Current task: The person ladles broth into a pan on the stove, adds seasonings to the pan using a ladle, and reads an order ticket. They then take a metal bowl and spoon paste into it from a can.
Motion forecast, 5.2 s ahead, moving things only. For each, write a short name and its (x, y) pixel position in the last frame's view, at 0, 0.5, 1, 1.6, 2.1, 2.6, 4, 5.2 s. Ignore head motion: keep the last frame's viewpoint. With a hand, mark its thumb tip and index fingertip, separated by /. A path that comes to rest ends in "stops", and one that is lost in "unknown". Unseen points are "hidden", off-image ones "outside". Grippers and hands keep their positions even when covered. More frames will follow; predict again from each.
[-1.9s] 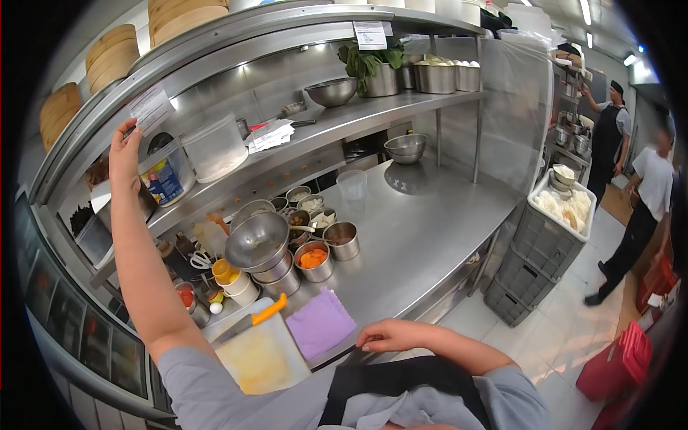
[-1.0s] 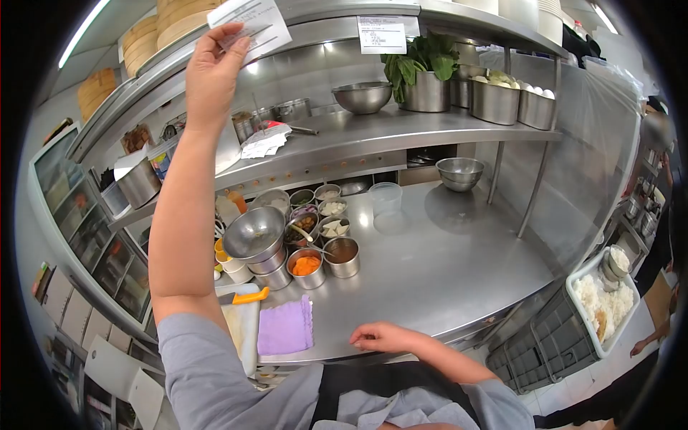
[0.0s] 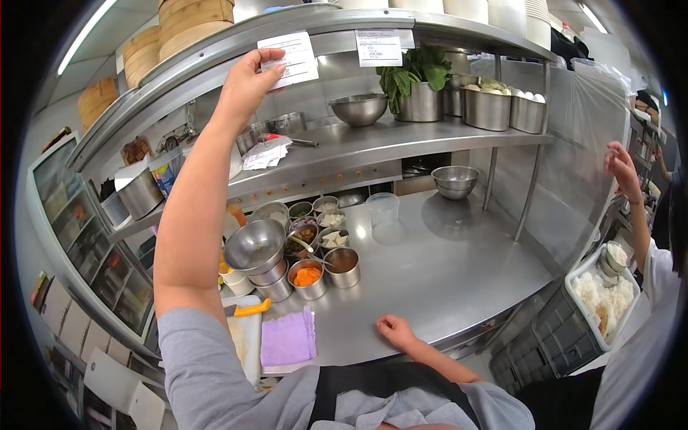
left hand: (285, 62)/(284, 53) (284, 73)/(284, 63) (277, 65)/(272, 55) (219, 95)/(226, 83) unknown
right hand: (378, 322)/(379, 321) (378, 322)/(378, 322) (376, 322)/(377, 321) (376, 323)/(377, 322) (373, 324)/(375, 324) (371, 325)/(373, 324) (366, 302)/(367, 303) (279, 63)/(287, 64)

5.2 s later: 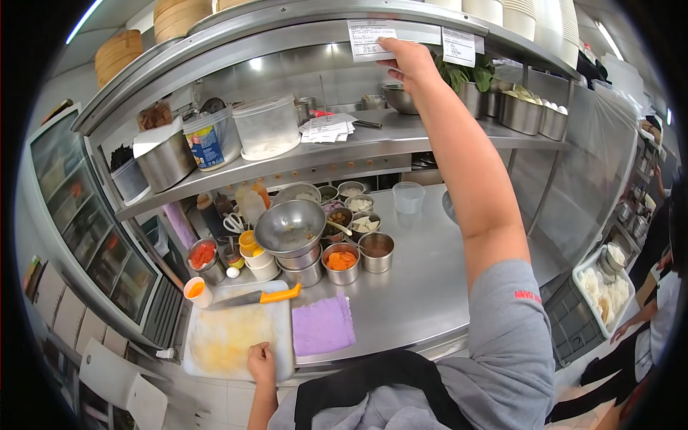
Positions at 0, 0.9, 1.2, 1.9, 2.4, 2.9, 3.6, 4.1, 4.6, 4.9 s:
stainless steel mixing bowl: (398, 98) (398, 98) (402, 99) (437, 124) (476, 159) (562, 389) (621, 377) (643, 329) (642, 279) (642, 274)
left hand: (265, 347)/(267, 343) (286, 340)/(287, 339) (337, 336)/(333, 322) unknown
right hand: (379, 38)/(379, 41) (384, 118)/(386, 116) (408, 87)/(410, 78) unknown

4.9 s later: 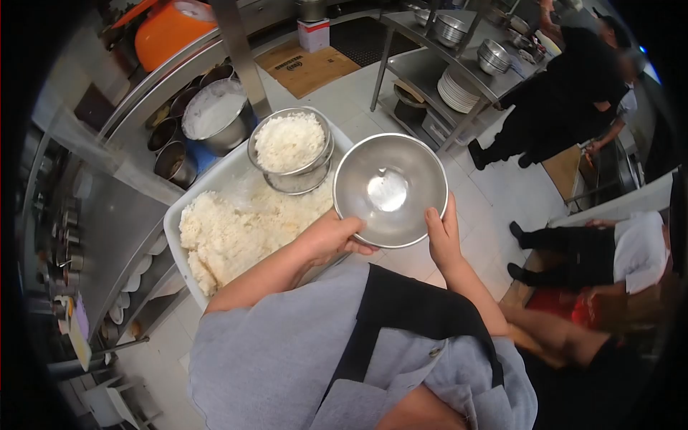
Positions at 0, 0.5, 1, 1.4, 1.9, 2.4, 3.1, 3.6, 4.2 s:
stainless steel mixing bowl: (390, 190) (428, 118) (396, 70) (353, 39) (292, 22) (246, 9) (231, 16) (216, 24) (215, 26)
left hand: (365, 221)/(373, 211) (424, 147)/(425, 149) (400, 92)/(403, 95) (360, 56)/(361, 60) (296, 36)/(295, 42) (251, 15)/(231, 28) (238, 21)/(224, 35) (217, 31)/(205, 48) (210, 37)/(208, 48)
right hand: (429, 208)/(432, 181) (470, 121)/(449, 125) (432, 116)/(427, 116) (393, 81)/(388, 83) (312, 16)/(307, 19) outside (117, 15)/(120, 15) unknown

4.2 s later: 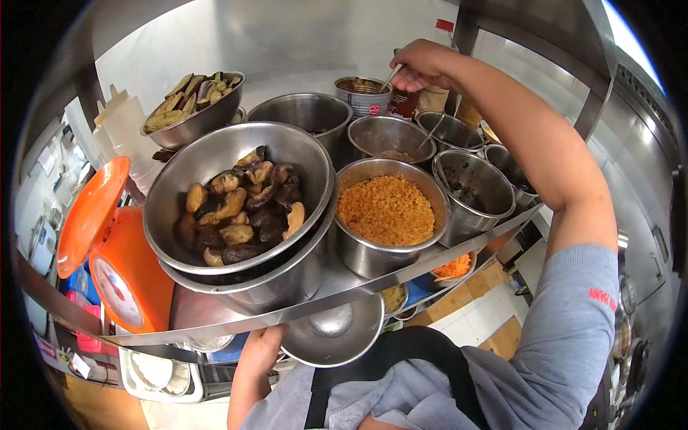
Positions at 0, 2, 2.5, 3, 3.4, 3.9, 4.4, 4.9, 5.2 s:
stainless steel mixing bowl: (332, 328) (342, 290) (344, 291) (352, 272) stops
tin can of paste: (362, 97) hidden (483, 96) (545, 231) (431, 339) (345, 356) (330, 347) (341, 349) (339, 350)
metal spoon: (391, 76) hidden hidden hidden (439, 337) (367, 361) (380, 373) (380, 358) (387, 349)
left hand: (281, 322)/(287, 315) (312, 285)/(307, 280) (313, 286)/(292, 283) (335, 281)/(321, 266) (313, 313)/(304, 303) (299, 365)/(318, 332) (293, 362)/(309, 332) stops
right hand: (393, 53)/(391, 62) (412, 27)/(408, 17) (560, 81)/(553, 63) (600, 224)/(600, 226) (476, 347)/(468, 347) (401, 360)/(391, 364) (404, 377)/(393, 384) (407, 361)/(396, 366) (415, 359)/(403, 363)

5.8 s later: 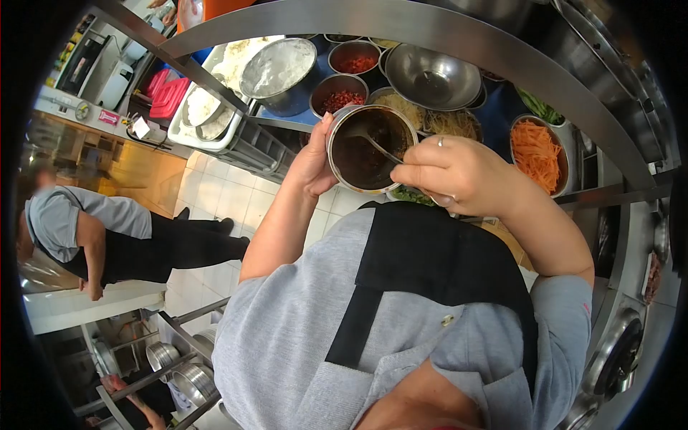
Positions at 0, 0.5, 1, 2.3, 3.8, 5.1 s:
tin can of paste: (371, 148) (372, 147) (370, 144) (347, 118) (359, 82) (372, 87)
metal spoon: (393, 159) (398, 141) (396, 139) (384, 149) (479, 84) (416, 76)
left hand: (327, 105)/(361, 106) (327, 105)/(361, 109) (328, 100)/(360, 106) (293, 103)/(328, 107) (312, 69)/(338, 75) (319, 59)/(355, 65)
right hand: (421, 181)/(400, 172) (426, 162)/(412, 151) (427, 158)/(407, 151) (413, 150)/(396, 152) (500, 87)/(488, 84) (438, 99)/(426, 84)

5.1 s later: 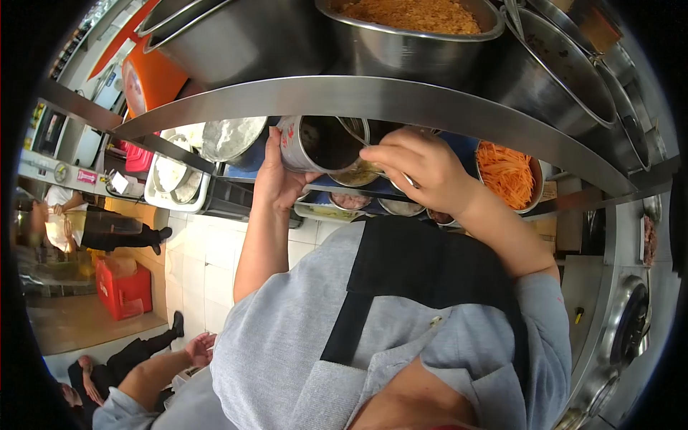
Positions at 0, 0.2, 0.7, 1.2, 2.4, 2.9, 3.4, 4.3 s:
stainless steel mixing bowl: (389, 128) (389, 128) (389, 128) (389, 128) (382, 135) (384, 128) (344, 131) (256, 262)
tin can of paste: (324, 144) (313, 149) (301, 189) hidden outside outside hidden hidden
metal spoon: (360, 141) (352, 145) (313, 220) hidden hidden hidden hidden hidden
left hand: (265, 127)/(304, 121) (271, 140)/(312, 136) (259, 183)/(300, 171) (264, 265)/(318, 209) (352, 126)/(355, 132) (360, 125)/(366, 126) (309, 150)/(319, 146) (255, 287)/(265, 278)
right hand: (387, 160)/(371, 150) (358, 154)/(350, 144) (347, 228)/(347, 200) unknown

